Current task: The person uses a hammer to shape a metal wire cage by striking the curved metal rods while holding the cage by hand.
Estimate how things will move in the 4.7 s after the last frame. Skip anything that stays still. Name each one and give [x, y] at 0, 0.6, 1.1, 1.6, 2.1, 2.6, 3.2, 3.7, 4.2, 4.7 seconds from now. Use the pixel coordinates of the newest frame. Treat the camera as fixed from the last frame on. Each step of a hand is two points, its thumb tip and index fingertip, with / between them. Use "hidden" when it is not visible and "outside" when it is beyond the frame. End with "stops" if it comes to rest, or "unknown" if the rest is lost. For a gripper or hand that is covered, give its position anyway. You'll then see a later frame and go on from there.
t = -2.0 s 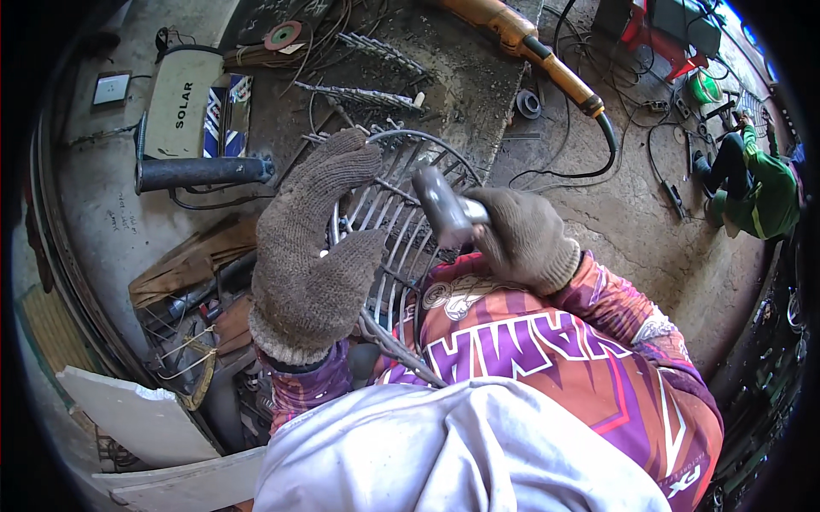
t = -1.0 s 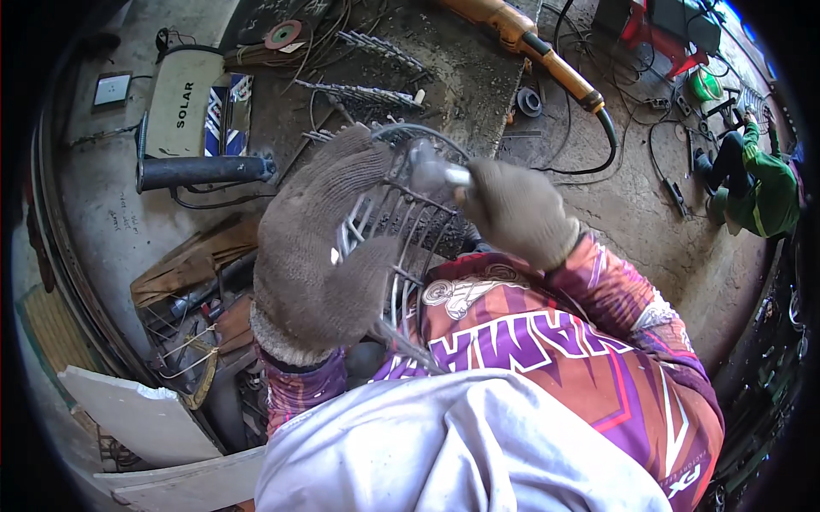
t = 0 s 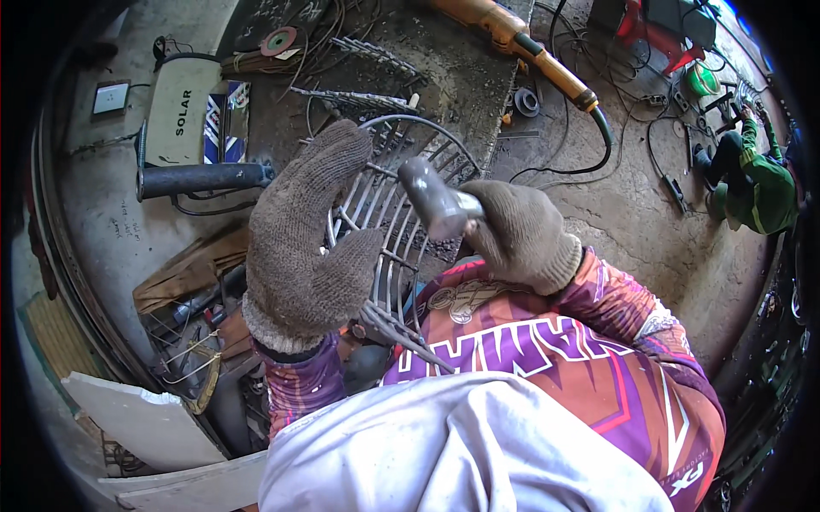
curved metal wire cage: [395, 218] [389, 226] [391, 214] [409, 232] [408, 229] [406, 229] [402, 218] [404, 215] [407, 212] [409, 176]
steel hammer: [459, 205] [495, 133] [485, 151] [529, 218] [534, 189] [523, 194] [533, 179] [519, 188] [532, 185] [549, 159]
left hand: [374, 234]/[356, 141] [347, 272]/[323, 174] [370, 308]/[405, 278] [424, 332]/[448, 311] [422, 329]/[447, 312] [409, 326]/[433, 306] [400, 318]/[431, 296] [410, 319]/[444, 289] [421, 319]/[449, 289] [366, 261]/[401, 215]
right hand: [461, 227]/[465, 196] [474, 165]/[482, 154] [473, 186]/[481, 180] [532, 240]/[526, 208] [535, 219]/[537, 197] [526, 218]/[526, 195] [535, 206]/[533, 188] [529, 218]/[533, 201] [542, 213]/[544, 195] [551, 193]/[550, 193]

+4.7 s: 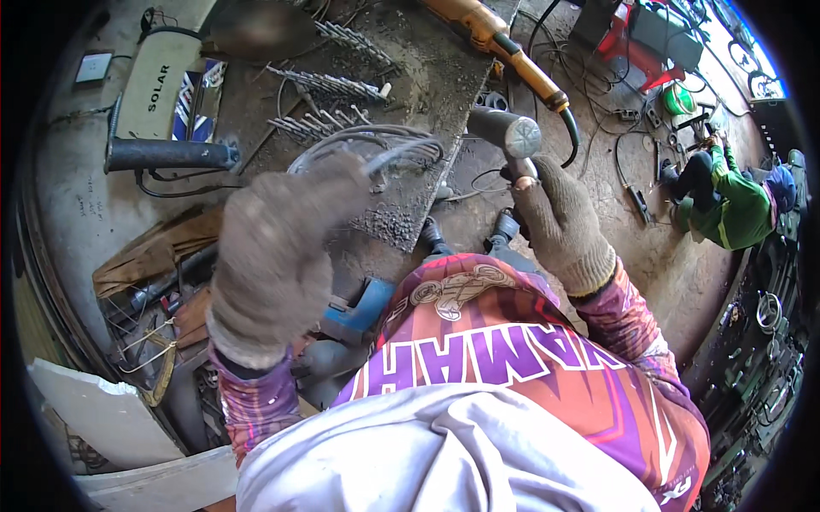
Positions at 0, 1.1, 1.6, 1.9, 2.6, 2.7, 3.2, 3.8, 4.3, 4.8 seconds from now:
curved metal wire cage: [374, 156] [376, 181] [381, 181] [370, 190] [369, 206] [365, 203] [383, 201] [390, 224] [390, 222] [384, 220]
steel hammer: [515, 154] [423, 183] [422, 140] [410, 188] [401, 176] [411, 185] [510, 171] [537, 216] [548, 228] [500, 152]
left hand: [324, 241]/[362, 194] [323, 131]/[353, 87] [343, 131]/[369, 95] [329, 133]/[354, 92] [318, 137]/[337, 105] [309, 141]/[328, 107] [338, 279]/[369, 223] [409, 302]/[421, 274] [404, 289]/[408, 272] [359, 303]/[367, 293]
right hand: [515, 186]/[513, 187] [434, 186]/[453, 173] [429, 179]/[447, 171] [426, 211]/[439, 189] [419, 201]/[439, 187] [426, 211]/[445, 195] [511, 197]/[502, 199] [518, 249]/[516, 219] [518, 235]/[518, 212] [488, 171]/[486, 177]

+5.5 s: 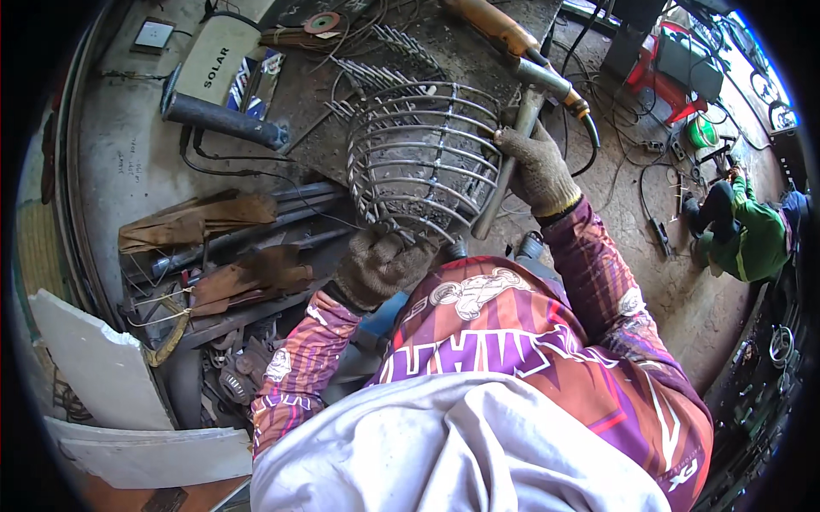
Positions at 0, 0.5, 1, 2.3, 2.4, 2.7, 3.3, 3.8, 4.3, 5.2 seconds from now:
curved metal wire cage: [423, 160] [423, 154] [411, 159] [380, 159] [380, 157] [405, 147] [434, 152] [433, 156] [440, 154] [389, 147]
steel hammer: [528, 113] [524, 114] [500, 86] [479, 55] [485, 56] [499, 139] [505, 216] [500, 199] [522, 278] [505, 196]
left hand: [411, 263]/[426, 254] [403, 272]/[417, 262] [431, 105]/[399, 60] [341, 115]/[333, 117] [342, 116]/[335, 116] [369, 107]/[359, 105] [415, 116]/[396, 127] [407, 119]/[391, 123] [410, 122]/[399, 122] [333, 111]/[332, 106]
right hand: [498, 134]/[496, 115] [497, 129]/[498, 114] [467, 116]/[467, 91] [453, 99]/[452, 77] [459, 89]/[463, 64] [494, 168]/[501, 136] [500, 249]/[501, 190] [499, 226]/[508, 185] [496, 257]/[500, 195] [502, 228]/[509, 192]

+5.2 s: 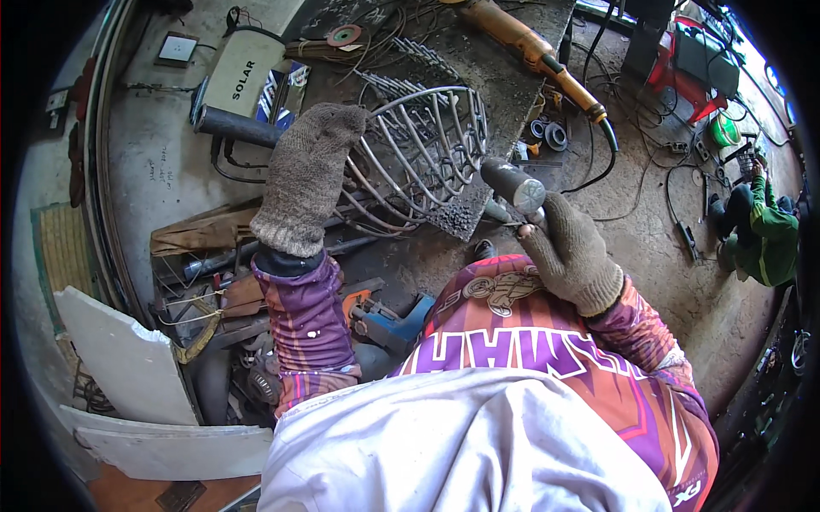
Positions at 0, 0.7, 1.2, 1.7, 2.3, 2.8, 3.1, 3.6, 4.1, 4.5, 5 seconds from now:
curved metal wire cage: [413, 156] [439, 167] [455, 173] [454, 168] [450, 171] [454, 159] [427, 163] [399, 167] [389, 169] [384, 168] [382, 141]
steel hammer: [525, 202] [497, 195] [514, 220] [539, 240] [509, 209] [510, 203] [553, 179] [550, 155] [501, 89] [489, 74] [484, 71]
left hand: [357, 123]/[357, 118] [408, 144]/[405, 139] [412, 152]/[411, 140] [419, 150]/[416, 145] [411, 155]/[406, 148] [410, 147]/[403, 144] [362, 146]/[362, 138] [324, 149]/[327, 134] [314, 143]/[320, 130] [292, 125]/[278, 106] [316, 105]/[321, 89]
right hand: [523, 233]/[529, 198] [501, 226]/[506, 185] [519, 242]/[522, 200] [520, 267]/[519, 212] [512, 239]/[521, 198] [514, 241]/[523, 207] [546, 207]/[549, 190] [534, 178]/[536, 170] [484, 109]/[485, 105] [471, 95]/[473, 94] [467, 89]/[472, 93]

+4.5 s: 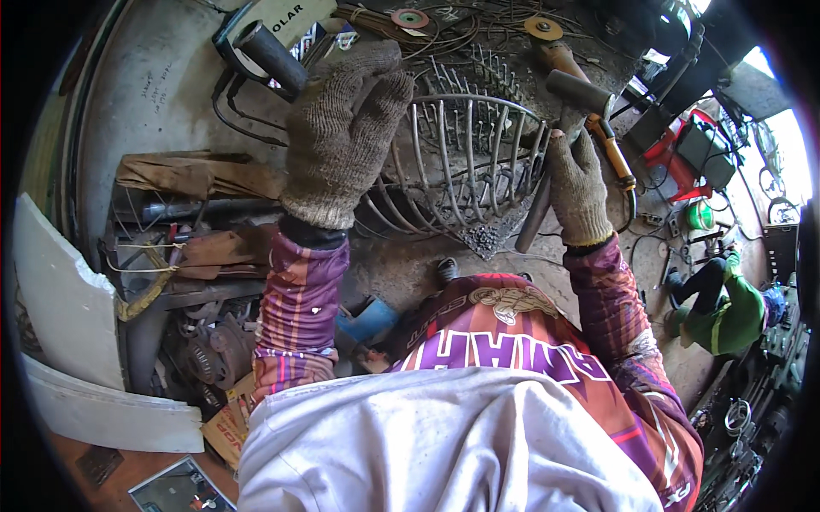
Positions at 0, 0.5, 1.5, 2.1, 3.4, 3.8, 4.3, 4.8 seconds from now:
curved metal wire cage: [457, 166] [455, 138] [470, 118] [460, 139] [411, 144] [404, 149] [407, 147] [414, 153]
steel hammer: [570, 120] [566, 115] [572, 122] [575, 144] [557, 154] [536, 146] stops
left hand: [403, 80]/[389, 53] [420, 73]/[425, 59] [380, 120]/[393, 84] [367, 131]/[380, 120] [301, 152]/[321, 136] [300, 158]/[321, 141] [306, 157]/[324, 146] [311, 154]/[330, 138]
right hand: [552, 132]/[544, 129] [548, 124]/[542, 127] [561, 121]/[549, 129] [558, 148]/[546, 147] [539, 159]/[551, 161] [526, 155]/[550, 131] stops

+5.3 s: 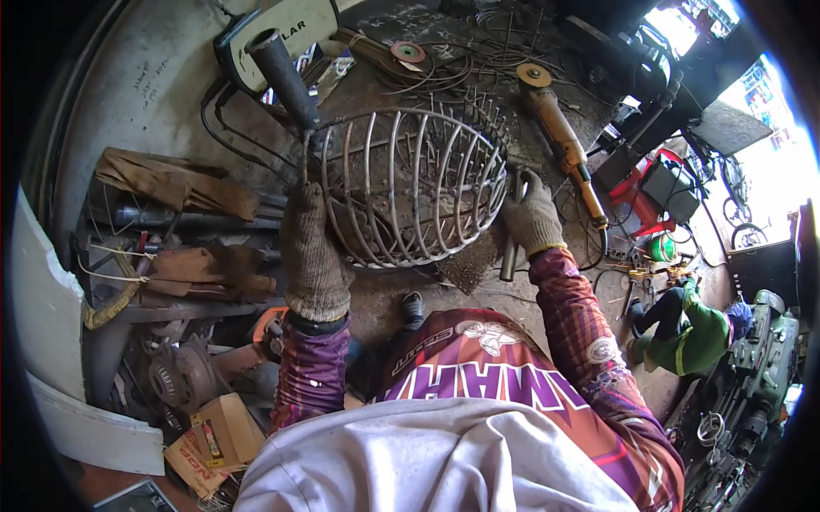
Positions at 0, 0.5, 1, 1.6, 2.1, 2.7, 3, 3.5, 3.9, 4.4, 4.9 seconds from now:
curved metal wire cage: [406, 186] [411, 189] [472, 193] [482, 191] [482, 174] [490, 173] [480, 190] [497, 209] [482, 201] [492, 192] [545, 221]
steel hammer: [520, 187] [555, 194] [599, 214] [560, 213] [553, 214] [572, 204] [594, 182] [576, 156] [593, 170] [536, 260] [614, 222]
left hand: [302, 192]/[321, 175] [297, 199]/[318, 171] [369, 177]/[392, 159] [411, 140]/[414, 143] [420, 135]/[423, 129] [405, 191]/[400, 167] [404, 181]/[385, 148] [439, 192]/[419, 153] [415, 207]/[407, 188] [424, 216]/[414, 207] [498, 289]/[487, 251]
right hand: [505, 194]/[532, 172] [543, 209]/[535, 194] [590, 211]/[573, 196] [555, 211]/[543, 208] [547, 208]/[539, 207] [569, 206]/[555, 201] [572, 191]/[565, 173] [557, 188]/[554, 150] [564, 168]/[575, 126] [536, 274]/[529, 242] [614, 219]/[595, 215]

